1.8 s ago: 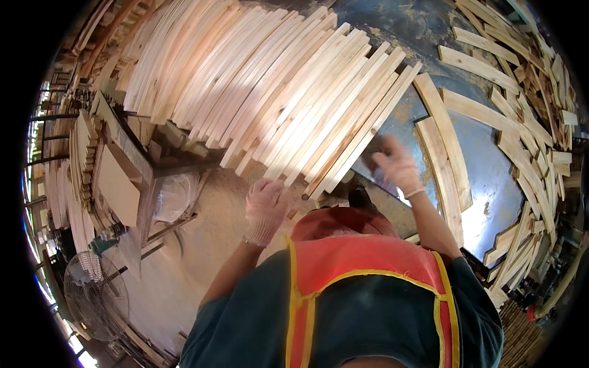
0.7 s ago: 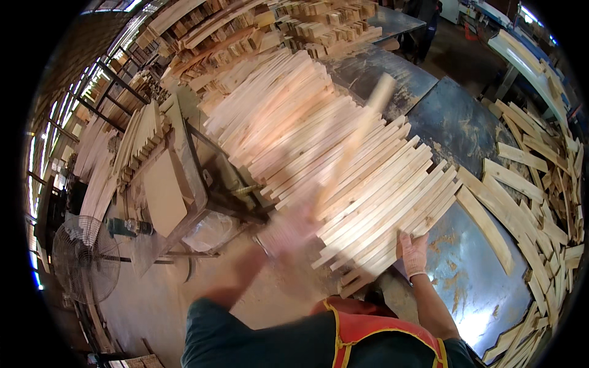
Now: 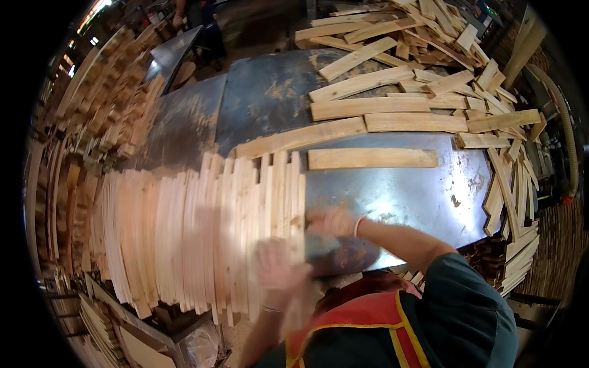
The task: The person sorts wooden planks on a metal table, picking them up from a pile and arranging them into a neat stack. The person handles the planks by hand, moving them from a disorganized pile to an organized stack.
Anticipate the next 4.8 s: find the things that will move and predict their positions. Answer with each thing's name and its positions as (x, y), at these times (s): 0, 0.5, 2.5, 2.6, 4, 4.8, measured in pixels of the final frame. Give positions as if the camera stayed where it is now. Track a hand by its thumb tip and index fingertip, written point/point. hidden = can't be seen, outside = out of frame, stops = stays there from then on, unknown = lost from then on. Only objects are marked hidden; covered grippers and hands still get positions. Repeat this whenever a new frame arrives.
long curved wooden plank: (299, 139) (299, 139) (299, 139) (299, 139) (299, 139) (356, 191)
pale curved wooden plank: (414, 122) (413, 119) (456, 123) (456, 123) (478, 130) (509, 143)
wide pale wooden plank: (370, 108) (370, 108) (301, 128) (296, 125) (311, 232) hidden
left hand: (289, 264)/(270, 244) (300, 258)/(295, 249) (310, 261)/(307, 247) (310, 260)/(307, 247) (312, 261)/(306, 238) (314, 259)/(300, 238)
right hand: (308, 226)/(310, 212) (415, 125)/(408, 117) (344, 145)/(336, 119) (339, 145)/(330, 119) (451, 143)/(445, 126) (369, 218)/(364, 188)

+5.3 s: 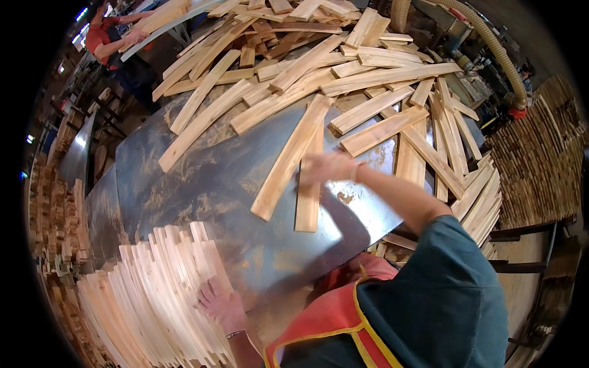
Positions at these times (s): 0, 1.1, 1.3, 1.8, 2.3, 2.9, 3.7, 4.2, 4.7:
flat tan wooden plank: (310, 184) (310, 184) (310, 184) (310, 184) (315, 163) (291, 228) (233, 285) hidden hidden
pale curved wooden plank: (291, 156) (254, 215) (225, 280) hidden hidden hidden hidden hidden hidden
yellowish wooden plank: (385, 132) (336, 151) (336, 151) (337, 103) hidden hidden hidden hidden hidden
dark-streaked wooden plank: (371, 110) (371, 110) (371, 110) (371, 110) (397, 129) (340, 186) (271, 132) hidden hidden
long pale wooden plank: (391, 78) (391, 78) (391, 78) (391, 78) (391, 78) (391, 78) (391, 78) (291, 141) (298, 228)
light yellow wooden plank: hidden hidden hidden hidden hidden (392, 107) (392, 107) (392, 107) (397, 119)
left hand: (236, 292)/(211, 277) (272, 281)/(255, 271) (246, 313)/(224, 306) (292, 277)/(269, 259) (328, 223)/(304, 201) (304, 302)/(301, 280) (261, 318)/(236, 317) (303, 264)/(279, 248) (311, 250)/(285, 231)
right hand: (308, 185)/(307, 169) (345, 207)/(346, 176) (347, 213)/(355, 184) (335, 181)/(330, 162) (393, 110)/(407, 105) (340, 183)/(331, 175) (287, 119)/(284, 119) (306, 155)/(292, 139) (388, 119)/(402, 110)

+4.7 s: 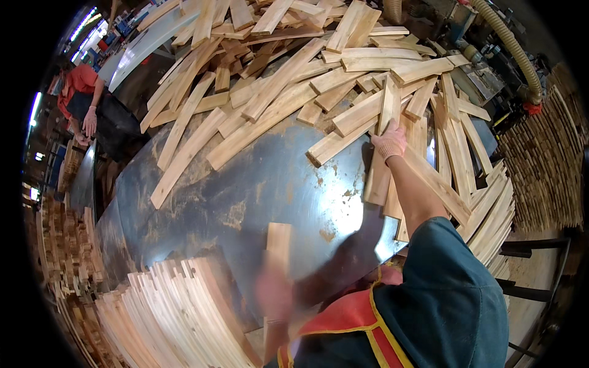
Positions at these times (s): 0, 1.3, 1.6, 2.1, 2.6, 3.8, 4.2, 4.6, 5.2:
long pale wooden plank: (277, 267) (227, 305) hidden hidden hidden hidden hidden hidden hidden
tan wooden plank: (433, 181) (407, 160) (362, 242) (330, 307) (228, 350) hidden hidden hidden hidden
light yellow wooden plank: (383, 138) (375, 117) (375, 117) (318, 178) (296, 210) hidden hidden hidden hidden
bundle of pale planks: hidden hidden hidden (226, 327) (226, 327) (242, 298) (132, 228) (237, 300) (218, 306)
left hand: (294, 284)/(269, 266) (304, 295)/(285, 277) (345, 263)/(337, 234) (341, 305)/(327, 295) (268, 334)/(277, 330) (226, 304)/(216, 305) (166, 317)/(131, 303) (225, 330)/(213, 316) (212, 349)/(210, 351)
right hand: (375, 136)/(392, 122) (408, 185)/(417, 166) (360, 233)/(347, 207) (346, 179)/(323, 166) (279, 229)/(279, 223) (236, 283)/(240, 268) (187, 273)/(177, 237) (267, 311)/(247, 292) (255, 324)/(259, 292)

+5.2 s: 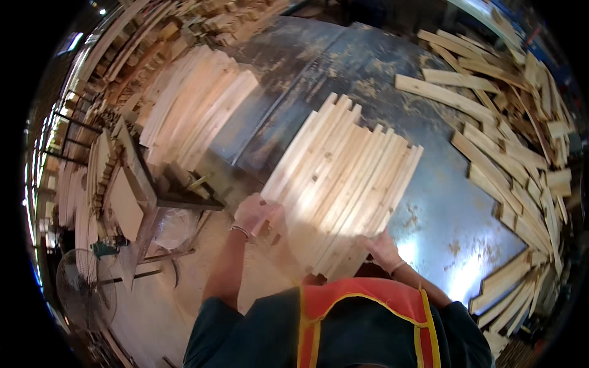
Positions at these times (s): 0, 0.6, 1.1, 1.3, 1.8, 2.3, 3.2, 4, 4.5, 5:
bundle of pale planks: (341, 189) (325, 106) (309, 38) (318, 36) (311, 33) stops
knotted pale wooden plank: (444, 96) (444, 96) (444, 96) (444, 96) (375, 106) (370, 125) (220, 108) (231, 98) hidden hidden
reddish tan wooden plank: hidden hidden (489, 163) (489, 163) (489, 163) (428, 139) (230, 119) (239, 108) hidden hidden
speckled wooden plank: hidden hidden hidden hidden hidden (494, 144) (494, 144) (387, 90) (348, 114) (331, 121)
golden wooden plank: hidden hidden hidden hidden hidden (514, 176) (514, 176) (383, 101) (336, 105) (322, 114)
light beige wooden plank: hidden hidden hidden hidden hidden (537, 178) (537, 178) (537, 178) (537, 178) (372, 180)
left hand: (279, 205)/(265, 202) (276, 117)/(263, 121) (270, 44)/(261, 42) (272, 47)/(271, 37) (323, 140)/(327, 110) (332, 165)/(339, 162) (205, 150)/(198, 141) (341, 179)/(344, 153) (345, 153)/(335, 140) (333, 176)/(322, 142)
right hand: (360, 240)/(381, 223) (351, 121)/(362, 119) (323, 47)/(335, 48) (377, 71)/(385, 58) (427, 129)/(433, 115) (428, 172)/(433, 158) (385, 192)/(396, 187) (414, 127)/(424, 110) (338, 174)/(354, 169) (371, 218)/(395, 203)

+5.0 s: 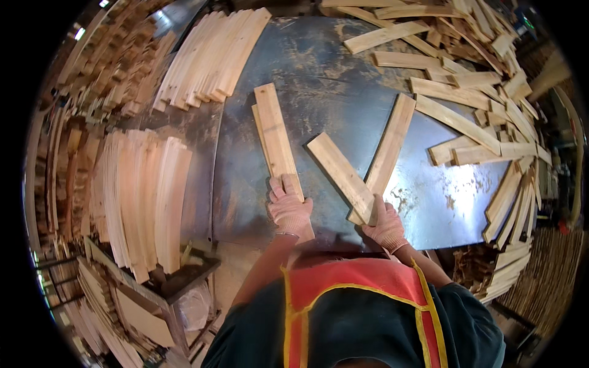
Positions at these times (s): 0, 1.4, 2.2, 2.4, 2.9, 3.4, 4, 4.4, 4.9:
speckled wooden plank: (278, 152) (189, 209) hidden hidden hidden hidden hidden hidden hidden
golden wooden plank: (266, 152) (177, 209) hidden hidden hidden hidden hidden hidden hidden
light beige wooden plank: (343, 178) (304, 163) (311, 151) (292, 158) hidden hidden hidden hidden hidden
long tan wooden plank: (387, 155) (300, 182) (317, 152) (299, 158) (194, 194) hidden hidden hidden hidden
curved yellowish wooden plank: hidden (476, 168) (476, 168) (476, 168) (476, 168) (449, 168) (425, 153) (342, 160) (186, 199)
smooth pale wooden plank: hidden hidden (487, 151) (487, 151) (487, 151) (487, 151) (498, 150) (359, 163) (196, 201)
left hand: (307, 201)/(280, 175) (251, 199)/(228, 179) (323, 182)/(306, 178) (298, 188)/(282, 185) (188, 225)/(168, 209) (344, 203)/(336, 172) (387, 199)/(378, 184) (343, 213)/(326, 199) (199, 237)/(182, 228)
right hand: (364, 223)/(378, 195) (309, 199)/(309, 170) (315, 213)/(321, 196) (323, 212)/(320, 192) (377, 184)/(383, 171) (446, 187)/(456, 173) (463, 171)/(464, 166) (331, 247)/(332, 226) (365, 218)/(367, 205)

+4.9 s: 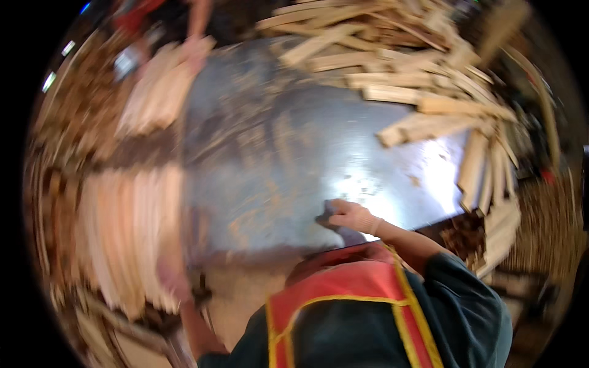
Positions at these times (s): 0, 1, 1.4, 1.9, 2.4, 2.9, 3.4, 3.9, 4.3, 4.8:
pair of pale planks: (433, 129) (433, 133) (349, 176) (260, 191) (269, 176) (268, 177) (263, 186) (171, 216) hidden hidden
long golden wooden plank: hidden (379, 116) (335, 120) (316, 148) (370, 85) (434, 91) (434, 91) (434, 91) (434, 91) (438, 97)
knotted golden wooden plank: hidden (408, 124) (408, 124) (408, 124) (408, 124) (407, 120) (275, 179) (184, 215) (189, 222) (189, 222)
brownish wooden plank: hidden hidden hidden hidden hidden (469, 143) (469, 143) (469, 143) (446, 167) (462, 155)
left hand: (182, 263)/(165, 254) (350, 202)/(335, 169) (309, 227)/(299, 201) (261, 244)/(240, 232) (264, 228)/(250, 222) (263, 229)/(248, 219) (279, 212)/(248, 198) (195, 235)/(175, 221) (259, 188)/(244, 167) (378, 154)/(366, 132)
right hand: (336, 218)/(337, 206) (414, 148)/(411, 152) (383, 129)/(386, 115) (358, 188)/(350, 184) (386, 152)/(378, 150) (399, 135)/(412, 119) (285, 230)/(279, 216) (346, 196)/(345, 181) (459, 147)/(466, 149) (421, 114)/(431, 113)

